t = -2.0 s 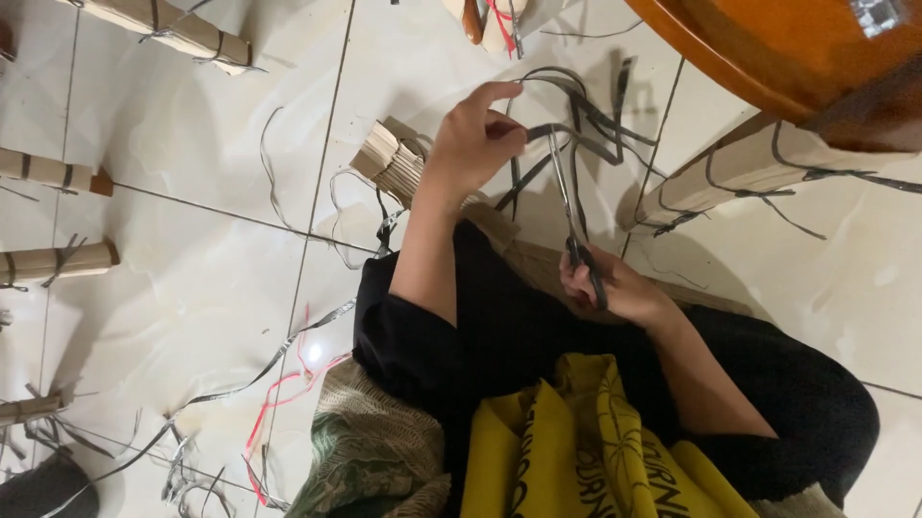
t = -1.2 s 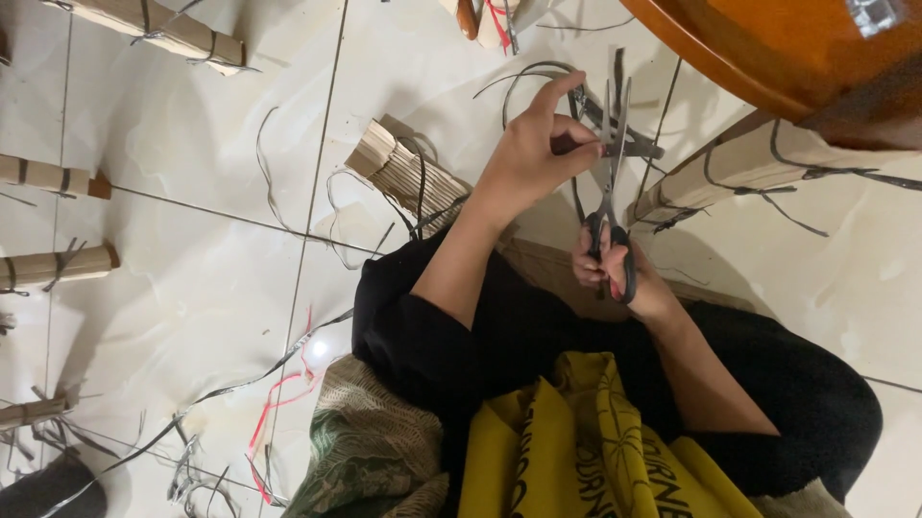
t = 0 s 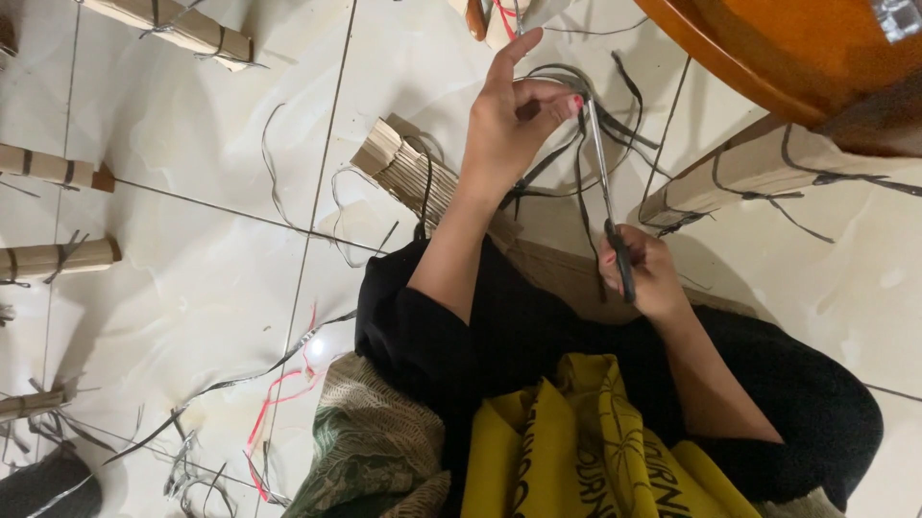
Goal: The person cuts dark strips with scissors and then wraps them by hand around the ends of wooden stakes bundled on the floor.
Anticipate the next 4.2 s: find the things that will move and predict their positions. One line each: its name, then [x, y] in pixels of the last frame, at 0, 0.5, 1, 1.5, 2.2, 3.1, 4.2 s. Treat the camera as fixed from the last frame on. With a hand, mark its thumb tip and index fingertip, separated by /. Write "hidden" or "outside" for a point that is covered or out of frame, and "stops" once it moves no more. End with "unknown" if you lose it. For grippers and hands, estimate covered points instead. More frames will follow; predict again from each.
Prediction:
black-handled scissors: [609, 216] [642, 195] [670, 186] [604, 206] [574, 227] [649, 185] [591, 213]
long dark plastic strip: [582, 109] [587, 116] [568, 172] [543, 90] [554, 105] [546, 117] [583, 158]
left hand: [577, 100]/[539, 36] [578, 117]/[558, 56] [558, 183]/[563, 184] [527, 108]/[539, 105] [542, 117]/[547, 122] [529, 123]/[541, 127] [578, 164]/[581, 160]
right hand: [599, 259]/[608, 264] [639, 217]/[621, 250] [680, 200]/[635, 224] [622, 227]/[583, 256] [570, 269]/[578, 276] [625, 205]/[629, 249] [591, 233]/[567, 254]

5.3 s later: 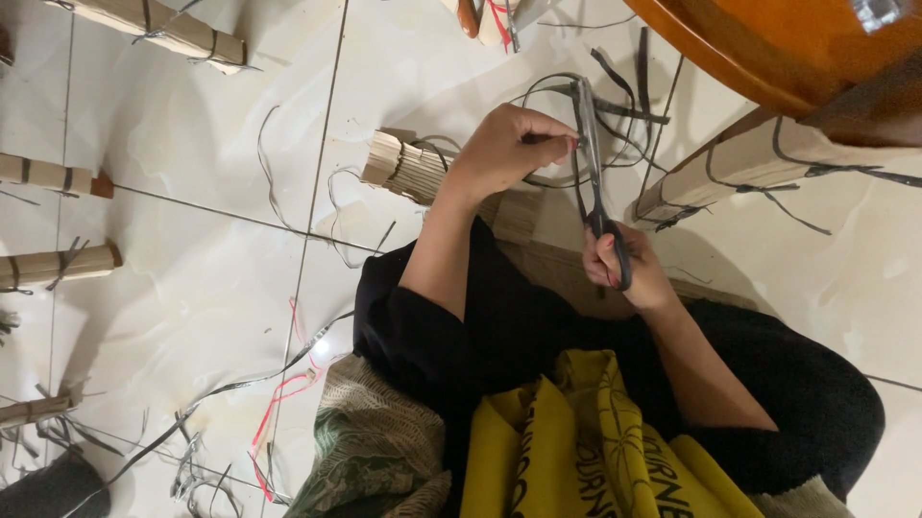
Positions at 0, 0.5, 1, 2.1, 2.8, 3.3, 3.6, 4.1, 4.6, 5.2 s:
black-handled scissors: [598, 206] [590, 212] [591, 213] [646, 179] [606, 193] [577, 218] [578, 215] [581, 215] [585, 217] [593, 215]
long dark plastic strip: [576, 141] [558, 92] [559, 94] [528, 103] [509, 64] [547, 107] [555, 111] [550, 108] [582, 146] [582, 151]
left hand: [563, 146]/[578, 141] [548, 97]/[553, 94] [548, 100]/[556, 97] [513, 94]/[524, 101] [488, 81]/[505, 50] [531, 102]/[527, 54] [570, 132]/[532, 34] [550, 115]/[489, 16] [586, 160]/[513, 17] [574, 158]/[569, 83]
right hand: [603, 225]/[592, 260] [581, 250]/[595, 258] [580, 251]/[591, 265] [657, 190]/[622, 217] [627, 205]/[584, 244] [581, 251]/[567, 264] [584, 257]/[573, 266] [598, 257]/[580, 272] [600, 258]/[584, 275] [600, 256]/[589, 267]

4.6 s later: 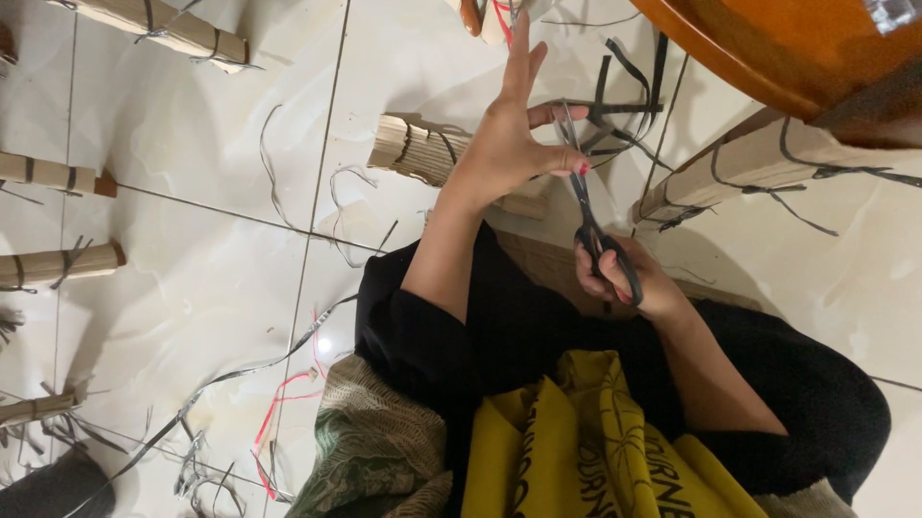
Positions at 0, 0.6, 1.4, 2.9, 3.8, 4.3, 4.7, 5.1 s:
black-handled scissors: [588, 216] [596, 214] [601, 210] [656, 178] [583, 214] [590, 212] [625, 195] [578, 225]
long dark plastic strip: [585, 144] [585, 149] [591, 150] [518, 90] [535, 90] [553, 108] [559, 124] [523, 83]
left hand: [589, 158]/[516, 13] [577, 156]/[572, 80] [592, 161]/[576, 70] [495, 96]/[511, 77] [523, 99]/[513, 50] [546, 116]/[530, 56] [549, 140]/[554, 82] [511, 91]/[512, 56]
right hand: [603, 258]/[587, 274] [603, 255]/[591, 266] [608, 253]/[594, 265] [667, 192]/[629, 220] [584, 245]/[572, 259] [579, 238]/[593, 263] [623, 220]/[619, 241] [569, 255]/[580, 271]

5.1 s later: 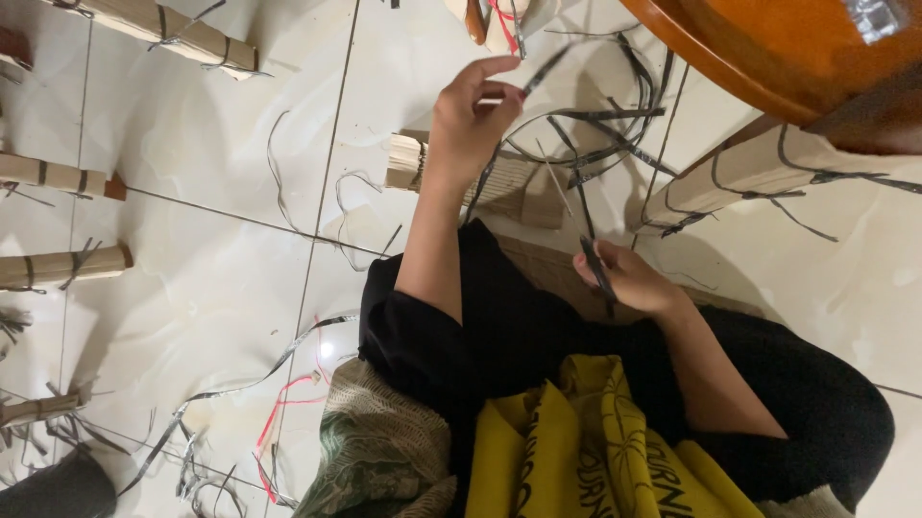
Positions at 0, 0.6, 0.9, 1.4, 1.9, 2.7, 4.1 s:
black-handled scissors: [581, 230] [580, 246] [591, 230] [598, 237] [584, 234] [595, 223] [607, 220]
long dark plastic strip: [527, 91] [526, 142] [563, 90] [518, 123] [545, 125] [576, 157] [563, 111]
left hand: [515, 98]/[517, 64] [511, 150]/[521, 142] [551, 98]/[553, 101] [500, 132]/[509, 118] [529, 130]/[525, 109] [574, 168]/[563, 129] [557, 118]/[536, 62]
right hand: [572, 260]/[583, 276] [565, 267]/[592, 288] [573, 253]/[598, 275] [587, 256]/[606, 278] [599, 262]/[582, 286] [595, 253]/[586, 259] [597, 260]/[602, 262]

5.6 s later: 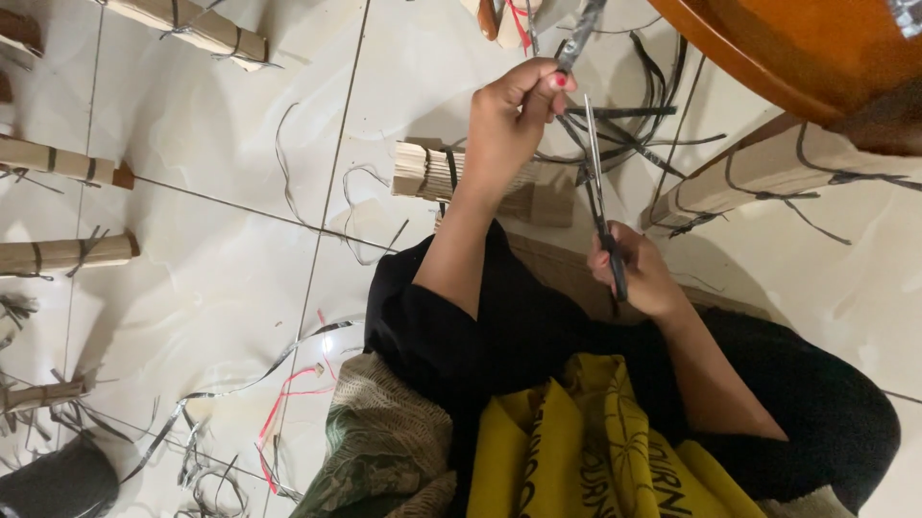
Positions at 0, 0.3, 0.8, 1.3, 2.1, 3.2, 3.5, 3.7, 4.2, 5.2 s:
black-handled scissors: [602, 219] [613, 213] [628, 206] [647, 200] [654, 195] [598, 229] stops
long dark plastic strip: [566, 62] [594, 90] [581, 123] [583, 106] [560, 86] [560, 125] [566, 139] [566, 140] [572, 161] [572, 165]
left hand: [558, 76]/[573, 90] [580, 100]/[589, 122] [565, 129]/[573, 159] [562, 121]/[578, 129] [543, 96]/[560, 122] [574, 152]/[555, 74] [578, 166]/[553, 69] [578, 165]/[555, 73] [557, 163]/[569, 180] [561, 168]/[570, 187]
right hand: [592, 251]/[606, 259] [597, 244]/[607, 258] [604, 228]/[613, 242] [622, 216]/[628, 236] [652, 223]/[631, 242] [590, 269]/[601, 271] [590, 263]/[602, 267] [593, 258]/[604, 264] [589, 254]/[602, 267] [591, 246]/[614, 277]

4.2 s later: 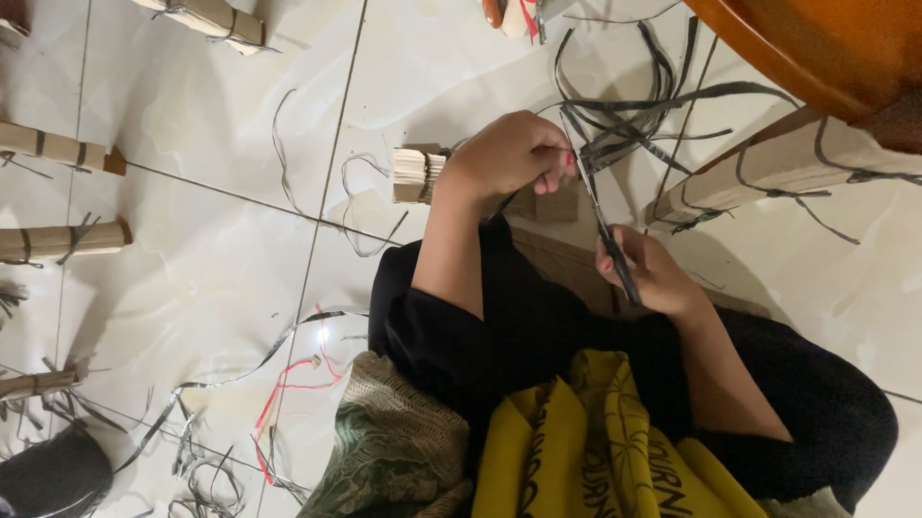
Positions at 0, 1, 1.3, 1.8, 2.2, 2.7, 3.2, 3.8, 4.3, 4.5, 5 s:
black-handled scissors: [604, 227] [606, 224] [593, 232] [485, 181] [416, 149] [419, 142] stops
long dark plastic strip: [576, 155] [575, 159] [457, 181] [401, 172] stops
short dark plastic strip: hidden hidden hidden hidden [584, 157] [584, 157] [575, 185] [646, 186] [769, 194] [755, 177] [780, 196]
left hand: [561, 157]/[572, 175] [565, 163]/[573, 182] [449, 173]/[460, 170] [520, 232]/[525, 231] [549, 271]/[567, 275] [523, 342]/[551, 361] [515, 337]/[553, 362] [602, 407]/[630, 416] [754, 240]/[765, 201] [752, 202]/[760, 194] [745, 252]/[753, 228]
right hand: [591, 250]/[603, 264] [594, 243]/[615, 274] [589, 254]/[598, 265] [560, 234]/[572, 249] [457, 207]/[455, 196] [579, 169]/[576, 162] [581, 202]/[577, 201] [664, 236]/[658, 224] [735, 256]/[743, 256] [718, 240]/[723, 243] [703, 271]/[716, 229]

